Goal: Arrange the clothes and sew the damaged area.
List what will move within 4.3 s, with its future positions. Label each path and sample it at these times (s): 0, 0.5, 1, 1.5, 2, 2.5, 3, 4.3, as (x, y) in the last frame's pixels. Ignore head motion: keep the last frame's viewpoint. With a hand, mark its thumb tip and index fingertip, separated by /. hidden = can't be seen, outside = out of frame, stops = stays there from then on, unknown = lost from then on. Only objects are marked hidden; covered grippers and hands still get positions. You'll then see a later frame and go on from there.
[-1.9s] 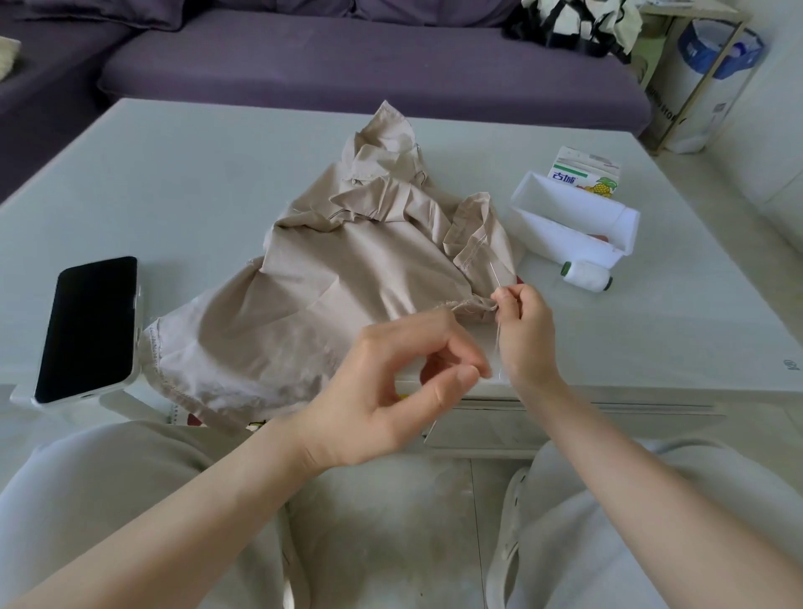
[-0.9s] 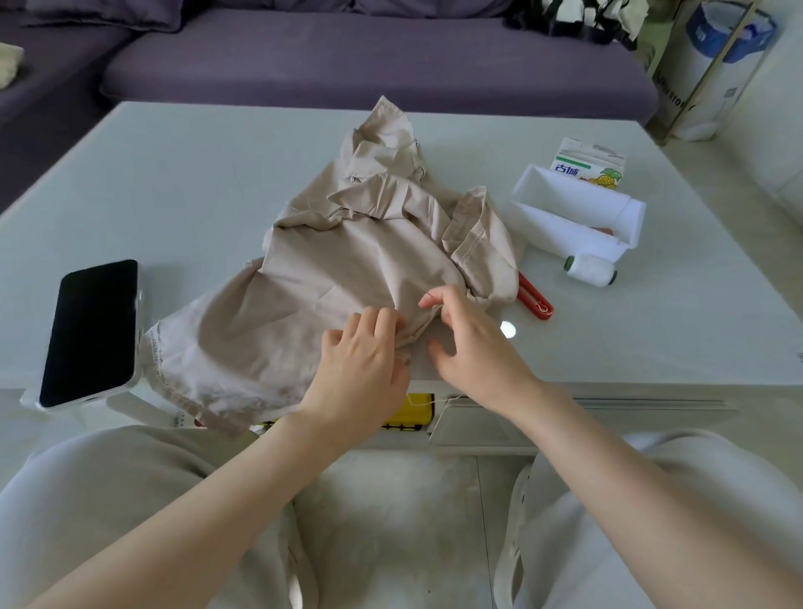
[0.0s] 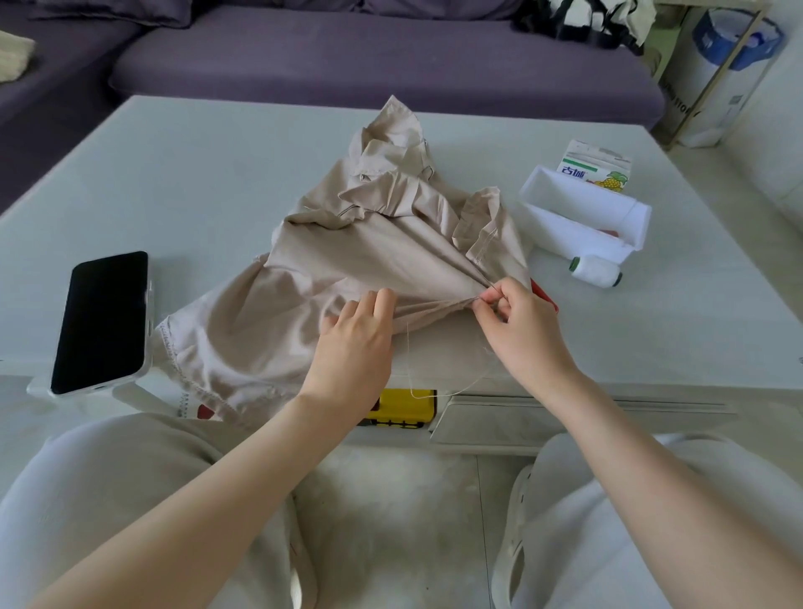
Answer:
beige shirt: (361, 264) (361, 265) (366, 256) (362, 250) (357, 246) stops
sewing needle with white thread: (474, 289) (447, 300) (420, 311) (410, 277) (389, 280) (399, 269) (400, 268) (407, 275)
left hand: (361, 351)/(381, 325) (358, 354)/(375, 341) (314, 313)/(343, 312) (324, 317)/(335, 310) (340, 314)/(341, 306) (355, 313)/(359, 307) (367, 314)/(365, 317) (366, 296)/(357, 304)
right hand: (478, 299)/(487, 311) (440, 326)/(444, 306) (422, 324)/(427, 325) (419, 292)/(428, 291) (393, 312)/(397, 289) (389, 307)/(399, 309) (394, 303)/(401, 308) (403, 302)/(411, 312)

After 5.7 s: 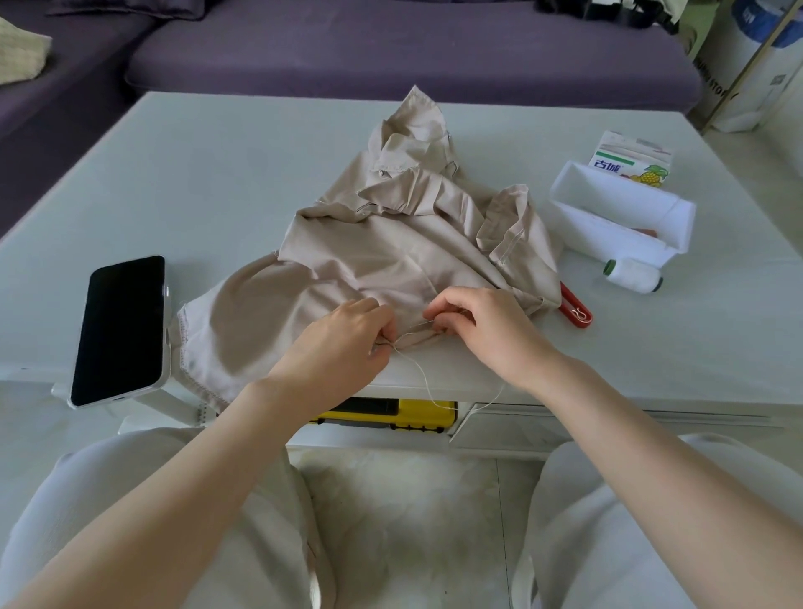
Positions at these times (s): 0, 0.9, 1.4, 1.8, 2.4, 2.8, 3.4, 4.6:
sewing needle with white thread: (429, 289) (464, 294) (438, 334) (444, 337) (439, 341) (438, 341) (436, 343) (421, 349)
left hand: (380, 337)/(390, 335) (421, 323)/(416, 335) (435, 347)/(415, 353) (389, 358)/(383, 354) (390, 352)/(380, 352) (395, 352)/(397, 352) (394, 324)/(385, 338) (408, 349)/(412, 345)
right hand: (437, 313)/(421, 315) (480, 289)/(460, 286) (464, 324)/(445, 325) (465, 323)/(446, 327) (457, 326)/(441, 328) (458, 327)/(439, 328) (467, 328)/(439, 331) (437, 341)/(423, 343)

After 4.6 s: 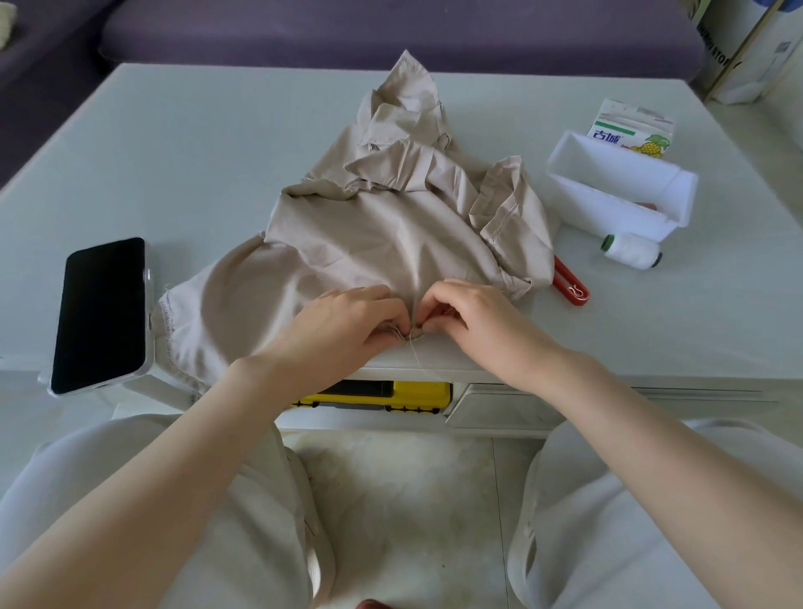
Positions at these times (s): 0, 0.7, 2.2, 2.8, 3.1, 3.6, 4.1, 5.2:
sewing needle with white thread: (413, 330) (426, 295) (428, 304) (437, 307) (436, 321) (436, 321) (431, 314) (428, 308)
left hand: (400, 330)/(404, 326) (391, 314)/(405, 310) (383, 320)/(394, 305) (372, 320)/(380, 327) (385, 333)/(393, 323) (404, 327)/(388, 331) (398, 319)/(405, 312) (405, 311)/(398, 316)
right hand: (430, 321)/(416, 324) (440, 273)/(434, 274) (453, 294)/(426, 301) (461, 298)/(437, 305) (466, 304)/(438, 310) (474, 301)/(440, 300) (455, 295)/(439, 302) (456, 286)/(439, 292)

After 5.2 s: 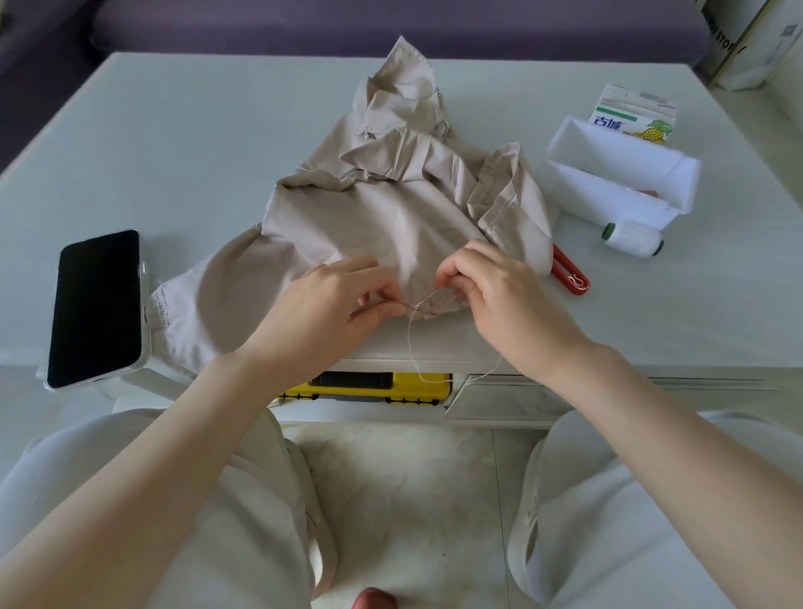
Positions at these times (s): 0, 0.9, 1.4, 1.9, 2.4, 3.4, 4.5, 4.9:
sewing needle with white thread: (427, 299) (420, 305) (417, 306) (410, 317) (416, 321) (402, 344) (399, 398) (451, 450)
left hand: (403, 303)/(396, 307) (395, 302)/(394, 308) (397, 298)/(394, 305) (400, 303)/(395, 314) (409, 311)/(406, 318) (405, 320)/(406, 322) (392, 300)/(390, 311) (397, 306)/(394, 315)
right hand: (455, 276)/(438, 283) (455, 283)/(430, 291) (458, 283)/(429, 290) (447, 299)/(413, 315) (429, 285)/(431, 277) (429, 296)/(416, 287) (392, 425)/(389, 429) (452, 454)/(453, 461)

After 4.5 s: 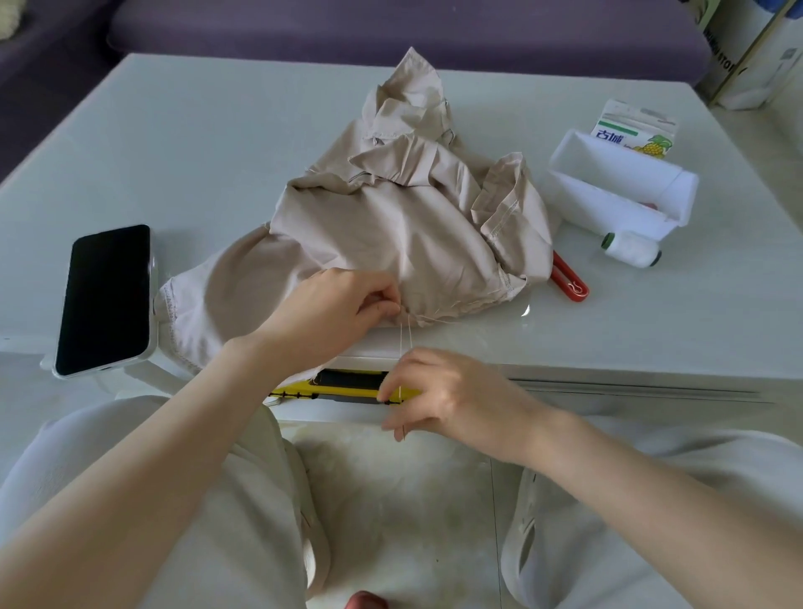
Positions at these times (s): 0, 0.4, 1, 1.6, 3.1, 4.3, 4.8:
beige shirt: (373, 225) (372, 227) (370, 244) stops
sewing needle with white thread: (400, 396) (449, 451) (535, 317) (603, 285) (511, 368) (528, 401) (469, 369)
left hand: (396, 300)/(394, 310) (401, 305)/(397, 314) (469, 395)/(484, 365) (504, 399)/(515, 355) (487, 473)/(474, 478) (453, 464)/(476, 477) (455, 526)/(484, 487)
right hand: (392, 421)/(389, 426) (449, 455)/(450, 461) (526, 321)/(494, 326) (603, 273)/(583, 278) (506, 369)/(501, 402) (527, 396)/(503, 437) (461, 371)/(445, 403)

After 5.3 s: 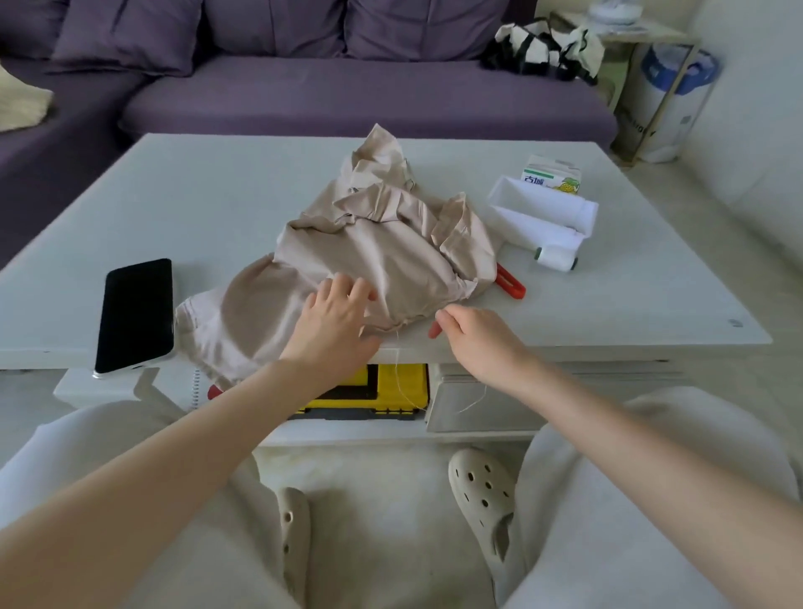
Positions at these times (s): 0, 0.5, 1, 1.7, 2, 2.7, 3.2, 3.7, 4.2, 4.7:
sewing needle with white thread: (438, 309) (406, 312) (421, 281) (422, 274) (427, 269) (409, 298) (404, 300) (394, 295) (405, 300) (396, 268)
left hand: (376, 326)/(371, 295) (374, 317)/(368, 314) (371, 309)/(376, 307) (399, 293)/(394, 279) (383, 285)/(384, 295) (381, 283)/(378, 285) (399, 292)/(393, 296) (388, 293)/(393, 291) (401, 303)/(408, 308) (398, 278)/(405, 299)
right hand: (441, 307)/(431, 332) (416, 309)/(402, 309) (421, 280)/(422, 288) (424, 272)/(424, 281) (432, 266)/(419, 268) (419, 300)/(420, 303) (409, 299)/(410, 300) (399, 294)/(400, 302) (412, 297)/(410, 295) (399, 302)/(397, 299)

